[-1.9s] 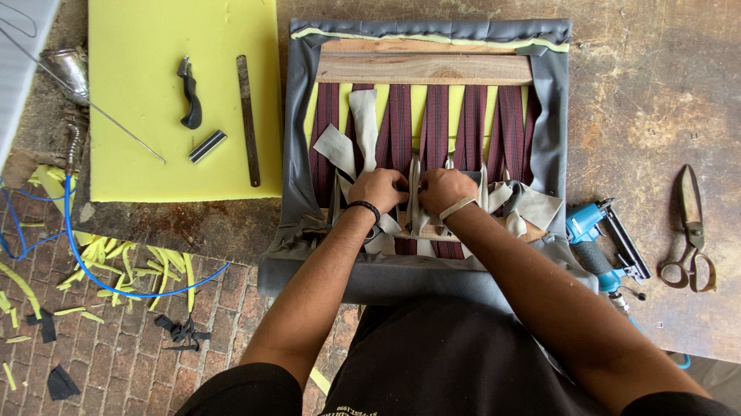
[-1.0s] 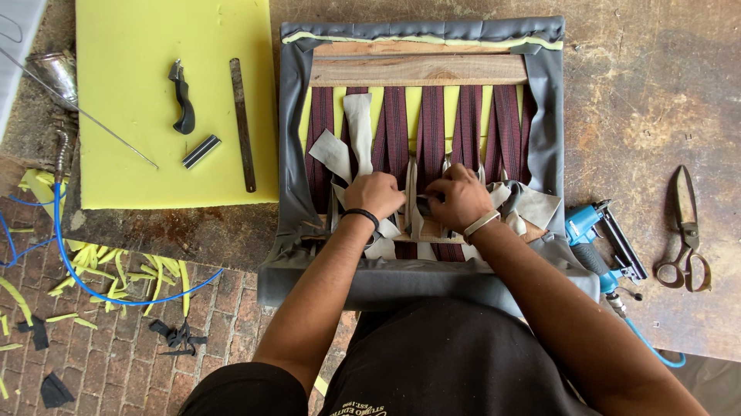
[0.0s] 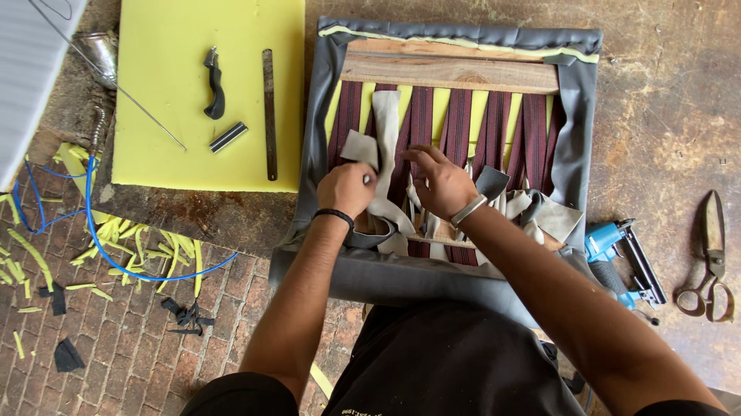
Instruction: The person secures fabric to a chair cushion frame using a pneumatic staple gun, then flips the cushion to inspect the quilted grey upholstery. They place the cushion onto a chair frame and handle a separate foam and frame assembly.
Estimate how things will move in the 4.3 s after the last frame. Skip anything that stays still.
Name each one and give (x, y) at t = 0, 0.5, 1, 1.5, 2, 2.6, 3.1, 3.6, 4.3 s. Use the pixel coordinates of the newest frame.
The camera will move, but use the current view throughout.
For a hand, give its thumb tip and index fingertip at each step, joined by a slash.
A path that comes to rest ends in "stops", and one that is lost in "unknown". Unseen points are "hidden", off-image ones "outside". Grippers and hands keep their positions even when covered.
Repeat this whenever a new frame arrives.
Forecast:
left hand: (373, 182)/(373, 179) (397, 158)/(398, 143) (399, 187)/(403, 193) (402, 189)/(409, 190) (403, 198)/(399, 193) (393, 173)/(390, 171) (399, 199)/(397, 189) (355, 182)/(362, 175) (333, 165)/(328, 152)
right hand: (417, 177)/(402, 153) (425, 170)/(421, 163) (426, 165)/(434, 160) (421, 195)/(426, 195) (409, 207)/(428, 179) (419, 191)/(422, 186) (412, 200)/(418, 188) (391, 208)/(398, 184) (354, 157)/(360, 151)

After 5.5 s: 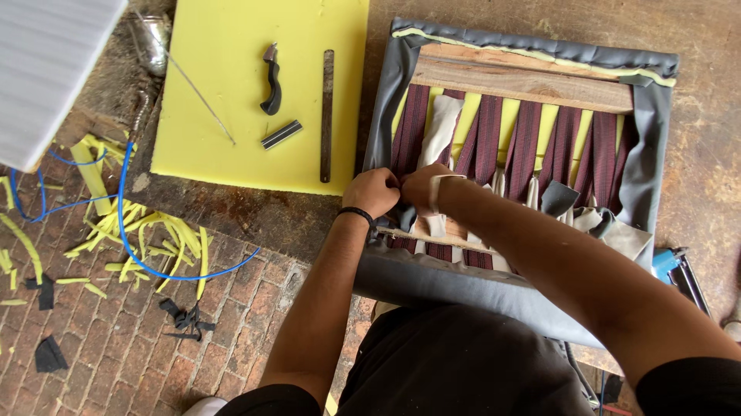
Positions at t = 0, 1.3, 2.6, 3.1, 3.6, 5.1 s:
left hand: (394, 192)/(395, 188) (463, 194)/(454, 176) (450, 193)/(437, 179) (432, 206)/(432, 195) (419, 164)/(413, 159) (404, 181)/(402, 188)
right hand: (428, 203)/(416, 199) (474, 181)/(489, 169) (431, 205)/(430, 202) (449, 199)/(452, 186) (432, 220)/(437, 186) (496, 223)/(497, 214)

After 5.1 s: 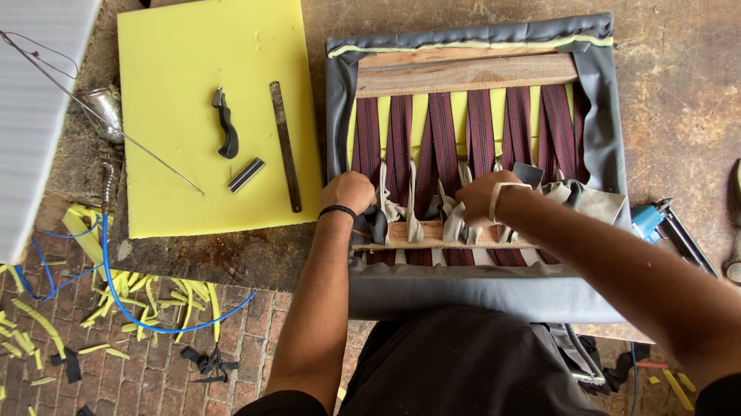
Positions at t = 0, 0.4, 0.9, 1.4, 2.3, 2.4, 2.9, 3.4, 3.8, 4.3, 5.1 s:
left hand: (370, 193)/(370, 200) (413, 188)/(412, 182) (467, 228)/(472, 221) (465, 224)/(467, 217) (474, 209)/(466, 209) (475, 206)/(469, 206) (457, 222)/(463, 212) (464, 234)/(469, 225) stops
right hand: (467, 216)/(467, 206) (528, 198)/(528, 183) (544, 214)/(539, 192) (507, 199)/(505, 192) (515, 220)/(513, 206) (515, 220)/(511, 208) (578, 207)/(590, 191) (551, 202)/(549, 187) (549, 201)/(558, 197) (557, 192)/(569, 168) (569, 191)/(570, 183)

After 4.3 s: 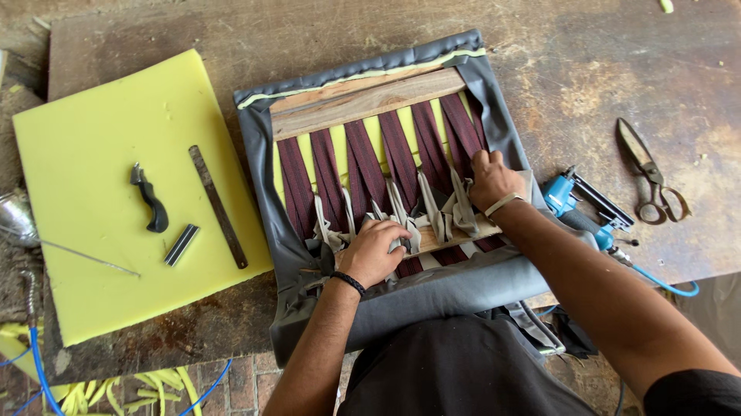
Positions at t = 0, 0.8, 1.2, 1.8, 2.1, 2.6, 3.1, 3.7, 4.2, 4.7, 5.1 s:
blue pneumatic staple gun: (582, 209) (582, 209) (582, 209) (582, 209) (582, 209) (582, 209) (582, 209) (582, 209) (584, 205) (609, 198) (522, 217)
left hand: (405, 249)/(409, 237) (406, 250)/(409, 237) (406, 246)/(408, 233) (404, 247)/(408, 236) (404, 250)/(407, 237) (405, 251)/(409, 239) (406, 250)/(409, 240) (414, 243)/(415, 233) (452, 232)/(459, 207) (455, 237)/(452, 208) (456, 241)/(454, 209)
right hand: (478, 184)/(482, 162) (490, 181)/(488, 174) (487, 190)/(487, 193) (457, 199)/(464, 197) (459, 208)/(473, 207) (451, 213)/(462, 206) (445, 208)/(451, 197) (605, 196)/(611, 197) (579, 245)/(604, 212) (588, 209)/(599, 197) (504, 223)/(513, 227)

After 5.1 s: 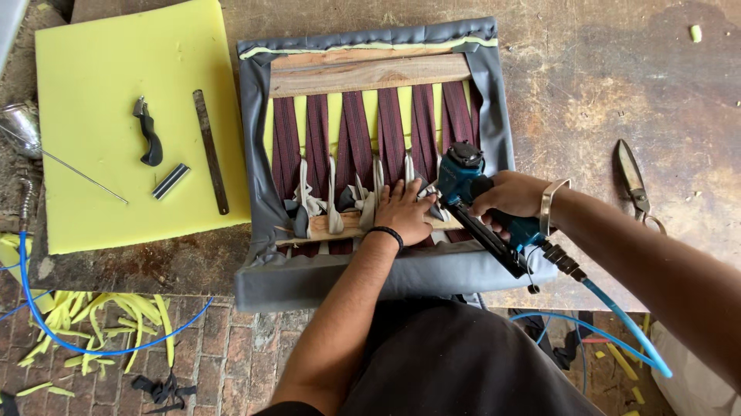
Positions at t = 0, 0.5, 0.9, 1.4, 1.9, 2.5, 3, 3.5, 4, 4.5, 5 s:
blue pneumatic staple gun: (486, 208) (512, 197) (531, 205) (505, 200) (503, 203) (442, 202) (438, 201) (407, 206) (398, 209) (378, 212) (366, 207)
left hand: (430, 226)/(435, 196) (430, 206)/(433, 191) (479, 198)/(476, 194) (464, 190)/(468, 181) (411, 217)/(420, 195) (407, 181)/(404, 185) (374, 195)/(393, 185) (386, 200)/(389, 194) (365, 207)/(376, 197) (348, 188)/(352, 180) (348, 173)/(354, 168)
right hand: (473, 213)/(481, 219) (499, 203)/(506, 209) (516, 211)/(525, 220) (496, 206)/(505, 214) (489, 205)/(499, 215) (436, 208)/(445, 216) (433, 208)/(449, 217) (406, 215)/(417, 220) (397, 214)/(410, 224) (381, 219)/(392, 226) (371, 218)/(381, 222)

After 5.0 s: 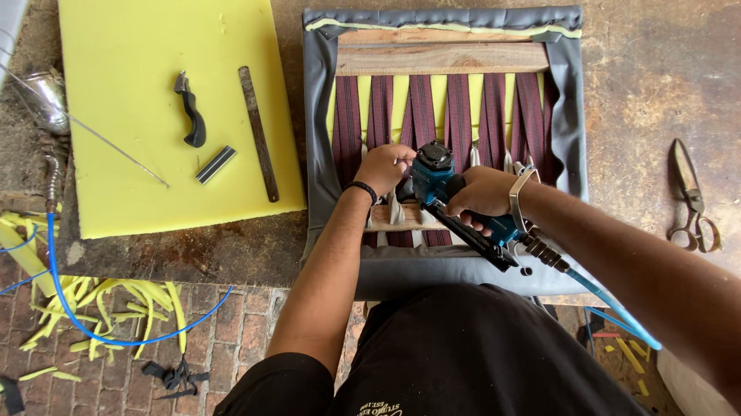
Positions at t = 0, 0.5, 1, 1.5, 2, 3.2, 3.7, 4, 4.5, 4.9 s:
blue pneumatic staple gun: (459, 202) (436, 200) (420, 202) (392, 200) (387, 202) (561, 153) (652, 172) (623, 192) (651, 217) (651, 217)
left hand: (405, 165)/(412, 159) (389, 190)/(386, 184) (361, 211)/(366, 196) (355, 191)/(349, 196) (349, 183)/(350, 182) (347, 174)/(354, 171) (468, 227)/(449, 216) (510, 239)/(495, 243) (499, 237)/(483, 241) (444, 253)/(423, 247)
right hand: (447, 213)/(457, 218) (429, 215)/(438, 220) (409, 214)/(422, 220) (387, 215)/(398, 219) (382, 217)/(395, 220) (536, 180)/(555, 170) (634, 192)/(651, 168) (599, 210)/(623, 175) (591, 249)/(579, 231) (556, 271)/(555, 242)

